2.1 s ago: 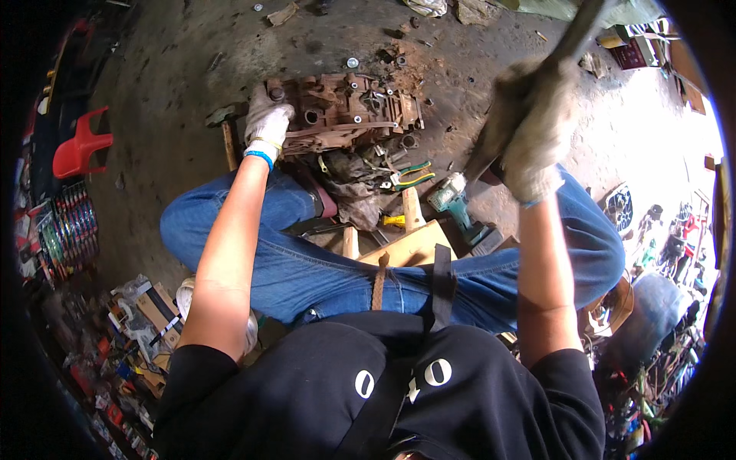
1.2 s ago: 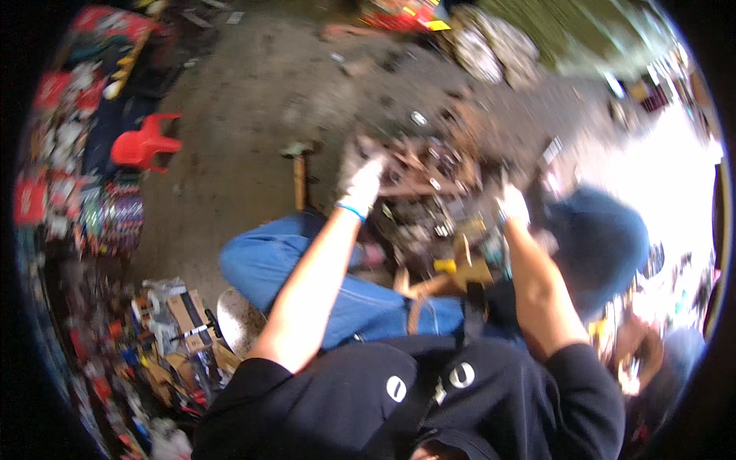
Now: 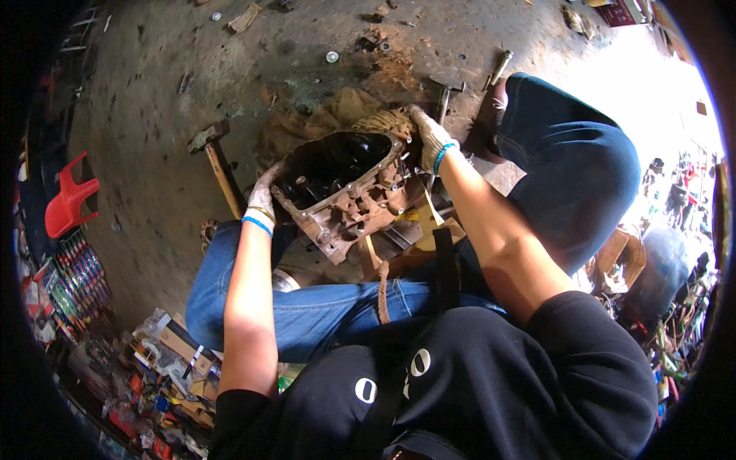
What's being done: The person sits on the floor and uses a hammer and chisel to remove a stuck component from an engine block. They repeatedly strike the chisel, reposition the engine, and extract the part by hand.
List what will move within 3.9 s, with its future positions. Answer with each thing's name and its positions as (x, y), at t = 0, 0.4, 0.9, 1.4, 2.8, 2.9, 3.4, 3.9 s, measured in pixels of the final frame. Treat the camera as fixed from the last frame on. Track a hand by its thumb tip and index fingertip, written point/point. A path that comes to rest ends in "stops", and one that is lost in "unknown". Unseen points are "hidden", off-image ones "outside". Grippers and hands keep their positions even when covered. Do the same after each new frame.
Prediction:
rusty engine block: (342, 182) (339, 179) (290, 108) (302, 146) (282, 140) (283, 139) (288, 140) (291, 139)
left hand: (276, 168)/(289, 165) (267, 183)/(276, 177) (251, 169)/(248, 149) (280, 172)/(286, 163) (282, 150)/(254, 110) (277, 147)/(253, 107) (273, 144)/(255, 106) (275, 136)/(257, 92)
right hand: (409, 107)/(400, 121) (404, 91)/(405, 106) (305, 119)/(334, 35) (334, 172)/(312, 131) (438, 132)/(451, 132) (441, 132)/(453, 131) (444, 125)/(446, 120) (436, 120)/(435, 107)

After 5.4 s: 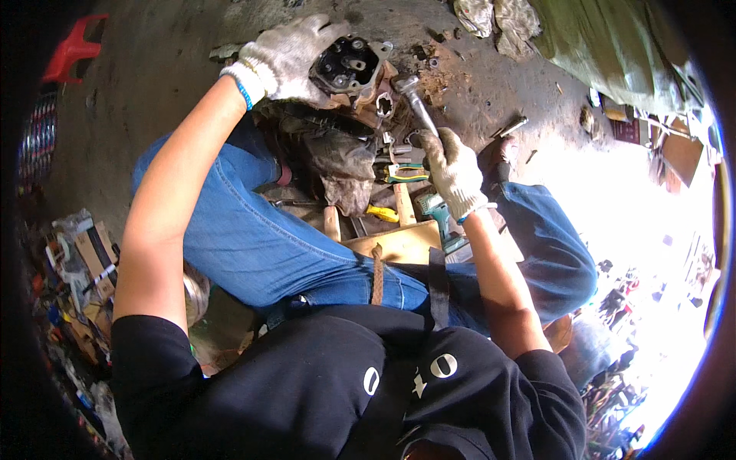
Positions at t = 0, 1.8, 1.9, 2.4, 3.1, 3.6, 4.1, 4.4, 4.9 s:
metal-handled hammer: (435, 140) (438, 137) (440, 131) (456, 130) (501, 105) (515, 102) (518, 101) (472, 139) (518, 109)
right hand: (425, 139)/(434, 138) (423, 130)/(435, 140) (429, 124)/(437, 133) (446, 125)/(447, 132) (465, 113)/(456, 118) (488, 111)/(469, 115) (494, 108)/(469, 112) (465, 122)/(465, 137) (519, 98)/(504, 90)

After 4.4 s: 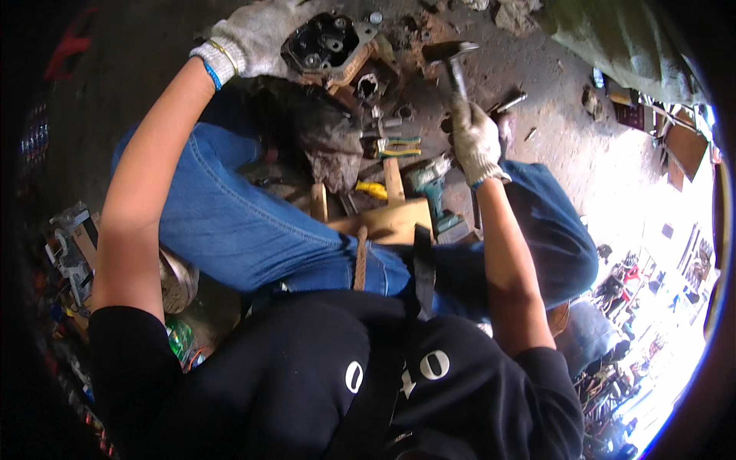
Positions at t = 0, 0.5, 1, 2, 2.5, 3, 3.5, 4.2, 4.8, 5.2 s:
rusty engine block: (331, 60) (326, 56) (341, 36) (339, 33) (342, 33) (340, 32) (339, 31) (338, 35) (335, 38) (341, 36)
metal-handled hammer: (465, 113) (512, 79) (449, 102) (448, 97) (400, 159) (491, 67) (427, 109) (481, 45) (441, 103) (514, 34)
left hand: (302, 63)/outside (266, 64)/outside (320, 58)/outside (320, 58)/outside (320, 55)/outside (319, 52)/outside (320, 55)/outside (322, 58)/outside (317, 68)/outside (321, 60)/outside
right hand: (456, 95)/(457, 111) (512, 65)/(497, 59) (443, 103)/(432, 118) (446, 83)/(439, 102) (398, 123)/(389, 139) (488, 58)/(461, 71) (417, 108)/(415, 122) (461, 39)/(455, 57) (432, 72)/(433, 93) (479, 6)/(469, 36)

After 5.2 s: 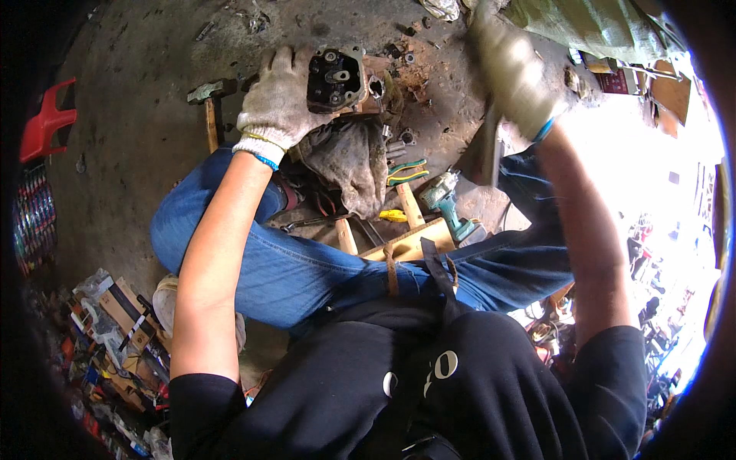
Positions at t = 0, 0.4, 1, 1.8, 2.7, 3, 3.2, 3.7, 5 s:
metal-handled hammer: (495, 58) (552, 48) (541, 65) (434, 144) (477, 117) (480, 125) (502, 98) (479, 109) (442, 141)
left hand: (324, 112)/(306, 45) (324, 112)/(308, 44) (320, 112)/(310, 44) (317, 118)/(310, 48) (328, 107)/(310, 37) (326, 107)/(313, 33) (321, 95)/(312, 24) (315, 83)/(310, 19) (317, 76)/(304, 18)
right hand: (459, 40)/(454, 65) outside/(502, 8) (501, 43)/(485, 47) (430, 135)/(431, 163) (450, 120)/(452, 134) (469, 121)/(463, 138) (480, 123)/(472, 129) (469, 134)/(459, 142) (438, 146)/(447, 142)

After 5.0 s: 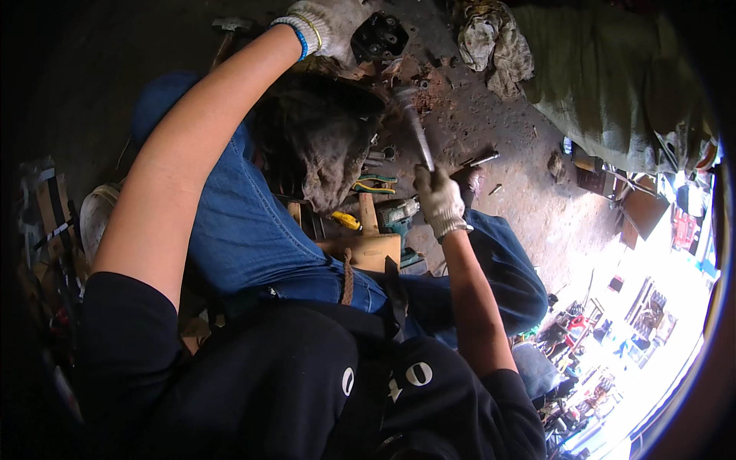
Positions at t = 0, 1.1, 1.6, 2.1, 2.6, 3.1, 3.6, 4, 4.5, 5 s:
rusty engine block: (359, 60) (365, 65) (366, 74) (369, 73) (352, 67) (355, 67) (358, 70) (357, 69) (358, 69) (353, 62)
metal-handled hammer: (428, 163) (458, 162) (430, 197) (416, 197) (412, 199) (411, 199) (408, 197) stops
left hand: (350, 54)/(368, 1) (355, 64)/(372, 7) (345, 87)/(367, 18) (331, 64)/(357, 10) (309, 13)/(314, 0) (305, 37)/(331, 7) (306, 41)/(328, 5) (304, 39)/(327, 2) (304, 49)/(314, 8) (309, 56)/(326, 17)
right hand: (424, 165)/(431, 167) (449, 161)/(441, 169) (423, 194)/(430, 199) (406, 203)/(408, 209) (402, 208)/(403, 211) (401, 209)/(399, 209) (395, 205)/(397, 211) (396, 203)/(397, 207) (403, 196)/(407, 198) (386, 95)/(424, 55)

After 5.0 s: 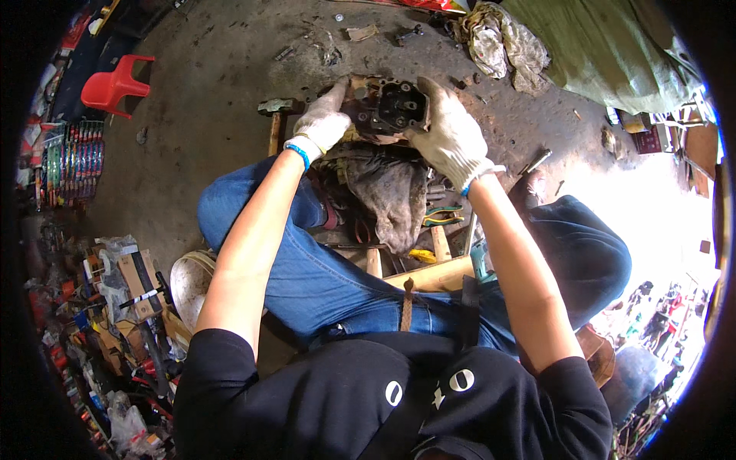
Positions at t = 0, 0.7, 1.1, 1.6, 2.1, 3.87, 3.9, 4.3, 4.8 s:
rusty engine block: (377, 112) (421, 116) (419, 117) (422, 110) (436, 101) (397, 165) (396, 164) stops
left hand: (341, 118)/(343, 81) (384, 128)/(397, 80) (373, 122)/(387, 79) (385, 126)/(380, 82) (385, 110)/(371, 81) (353, 153)/(343, 142) (355, 153)/(343, 138) (361, 170)/(335, 167) (368, 194)/(352, 185)
right hand: (412, 131)/(430, 84) (443, 144)/(483, 102) (431, 145)/(475, 96) (449, 107)/(476, 73) (486, 56)/(492, 48) (481, 145)/(479, 152) (478, 153)/(477, 159) (436, 200)/(438, 199) (427, 201)/(430, 199)

